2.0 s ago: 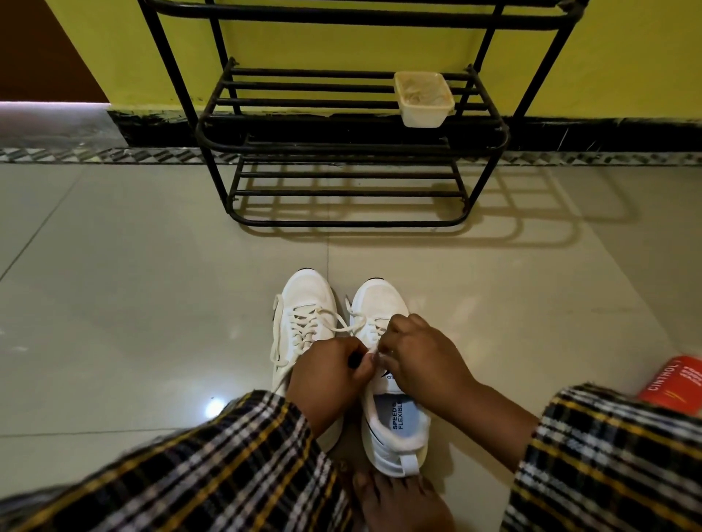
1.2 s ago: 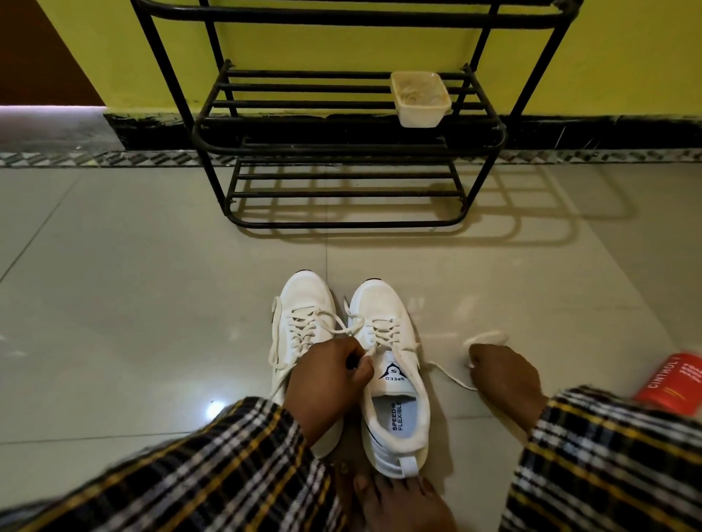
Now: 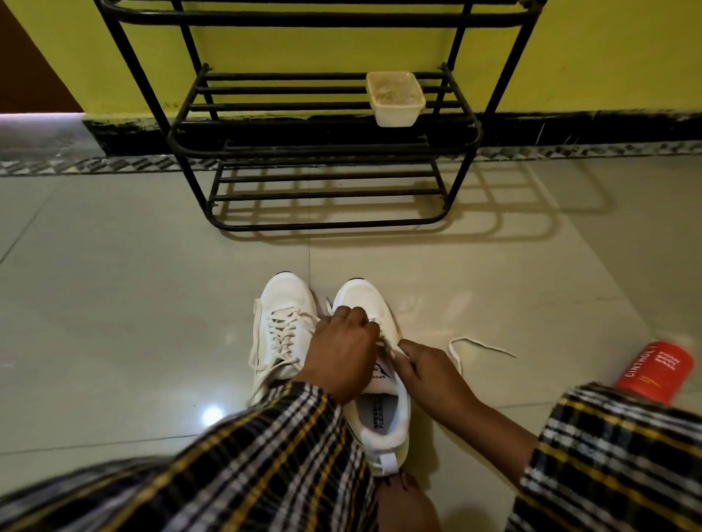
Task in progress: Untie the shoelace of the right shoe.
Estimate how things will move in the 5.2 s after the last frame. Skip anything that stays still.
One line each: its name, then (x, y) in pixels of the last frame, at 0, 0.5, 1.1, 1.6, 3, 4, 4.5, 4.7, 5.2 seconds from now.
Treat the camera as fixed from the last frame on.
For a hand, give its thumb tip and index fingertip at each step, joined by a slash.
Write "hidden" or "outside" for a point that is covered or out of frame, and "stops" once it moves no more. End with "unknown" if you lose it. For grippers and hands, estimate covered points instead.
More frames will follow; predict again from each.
white shoelace: (389, 344) (373, 335) (380, 336) (368, 334) (348, 327) (354, 326) (361, 330) (367, 332) (359, 331)
left hand: (372, 336)/(375, 321) (337, 309)/(336, 313) (368, 321)/(369, 318) (350, 326)/(367, 307) (311, 300)/(316, 299) (352, 349)/(338, 365) (345, 352)/(331, 366) stops
right hand: (389, 349)/(399, 367) (390, 350)/(413, 372) (385, 350)/(399, 370) (384, 351)/(394, 366) (382, 350)/(397, 364) (372, 349)/(355, 329) (388, 318)/(388, 323) (403, 323)/(400, 323) (374, 337)/(376, 338)

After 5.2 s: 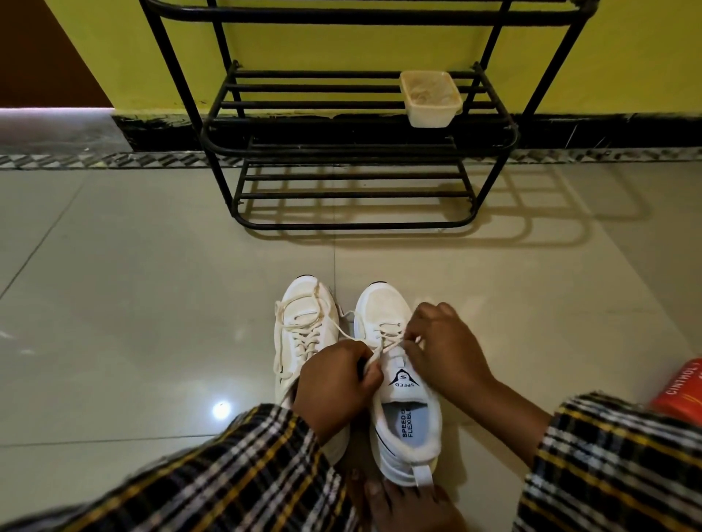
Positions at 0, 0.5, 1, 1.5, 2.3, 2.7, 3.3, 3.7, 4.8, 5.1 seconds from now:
white sneaker: (399, 382) (400, 381) (399, 382) (399, 382) (407, 383) (415, 383) (407, 383) stops
white shoelace: (391, 337) (394, 340) (414, 339) (436, 347) (417, 344) (427, 348) (419, 345) (412, 344) (415, 347) (379, 332)
left hand: (379, 356)/(365, 369) (378, 357)/(368, 369) (378, 356)/(368, 365) (377, 357)/(368, 367) (395, 350)/(404, 320) (419, 338)/(418, 334) (403, 328)/(405, 315) (388, 317)/(388, 317) (400, 324)/(396, 323) (332, 292)/(331, 287)
right hand: (406, 343)/(408, 345) (392, 344)/(393, 330) (461, 321)/(455, 328) (528, 346)/(519, 346) (424, 353)/(441, 381) (422, 364)/(447, 387) (411, 370)/(441, 388) (413, 365)/(443, 384) (408, 367)/(431, 387) (413, 372)/(439, 390)

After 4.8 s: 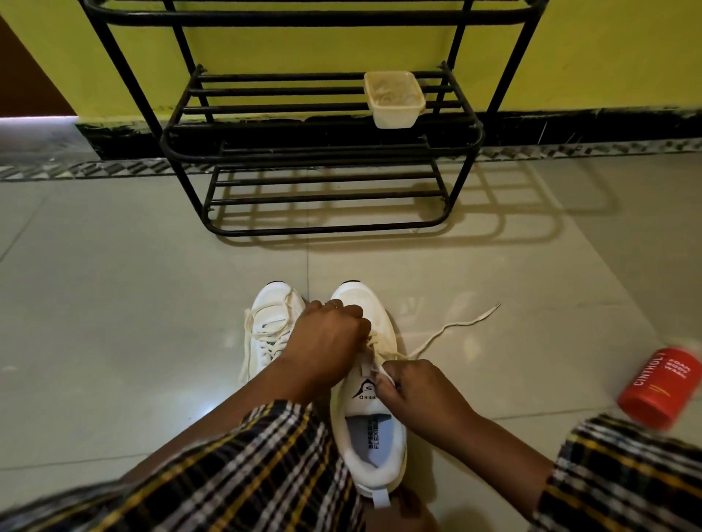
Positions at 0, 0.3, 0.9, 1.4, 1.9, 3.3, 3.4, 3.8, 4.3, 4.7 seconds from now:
white shoelace: (382, 351) (347, 337) (373, 345) (320, 328) (360, 344) (331, 337) (329, 336) (359, 336) (332, 330) (372, 337)
left hand: (366, 328)/(364, 327) (297, 299)/(297, 293) (363, 322)/(365, 321) (225, 289)/(228, 278) (340, 343)/(341, 347) (343, 362)/(355, 342) (341, 364)/(356, 345) (341, 363)/(355, 337) (341, 366)/(356, 346) (339, 366)/(352, 343)
right hand: (373, 372)/(396, 391) (378, 377)/(404, 394) (374, 375)/(403, 396) (380, 371)/(407, 392) (382, 368)/(407, 390) (358, 357)/(353, 339) (355, 347)/(355, 341) (406, 326)/(401, 332) (363, 366)/(365, 362) (456, 318)/(453, 326)

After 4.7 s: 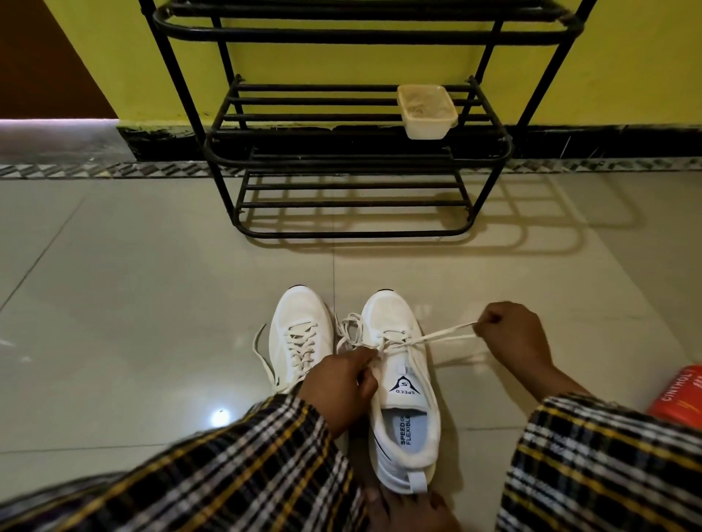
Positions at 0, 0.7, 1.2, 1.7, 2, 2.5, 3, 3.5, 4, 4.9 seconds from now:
white shoelace: (399, 340) (367, 337) (410, 339) (374, 341) (403, 340) (396, 339) (386, 337) (393, 340) (380, 341) (384, 340)
right hand: (484, 325)/(481, 332) (389, 347)/(387, 342) (505, 312)/(498, 313) (385, 347)/(383, 338) (446, 320)/(448, 328) (421, 358)/(421, 355) (415, 362)/(382, 326) (419, 355)/(406, 348) (384, 341)/(388, 345) (391, 340)/(391, 342)

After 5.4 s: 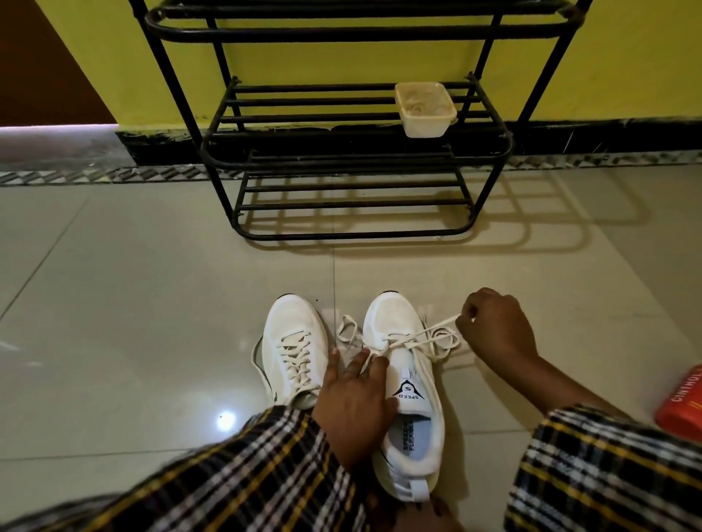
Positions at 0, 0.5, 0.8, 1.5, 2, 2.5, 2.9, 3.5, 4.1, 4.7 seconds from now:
white shoelace: (411, 338) (382, 344) (388, 338) (380, 346) (418, 326) (398, 338) (403, 341) (419, 336) (424, 407) (427, 416)
left hand: (397, 387)/(384, 345) (410, 397)/(389, 352) (403, 396)/(385, 341) (403, 392)/(386, 345) (401, 394)/(383, 347) (402, 394)/(383, 347) (402, 395)/(383, 347) (404, 394)/(383, 349) (402, 394)/(384, 349) (396, 386)/(385, 348)
right hand: (467, 313)/(466, 317) (391, 344)/(376, 325) (396, 320)/(392, 327) (396, 342)/(393, 339) (440, 254)/(446, 256) (395, 334)/(390, 319) (427, 330)/(425, 336) (407, 349)/(419, 342) (424, 395)/(424, 402) (395, 360)/(390, 356)

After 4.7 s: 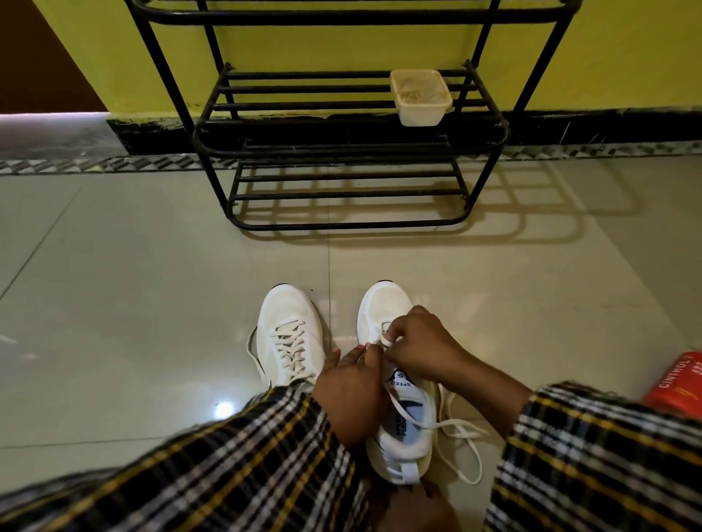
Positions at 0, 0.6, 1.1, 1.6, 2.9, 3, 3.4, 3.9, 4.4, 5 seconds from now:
white shoelace: (419, 401) (418, 401) (408, 366) (409, 355) (384, 331) (384, 331) (396, 302) (376, 326) (393, 327) (396, 329)
right hand: (388, 347)/(383, 343) (388, 338)/(390, 338) (393, 327)/(395, 324) (386, 287)/(387, 294) (400, 332)/(394, 326) (399, 328)/(395, 325) (390, 237)/(389, 236) (400, 332)/(393, 325) (393, 277)/(396, 266) (410, 396)/(450, 388)

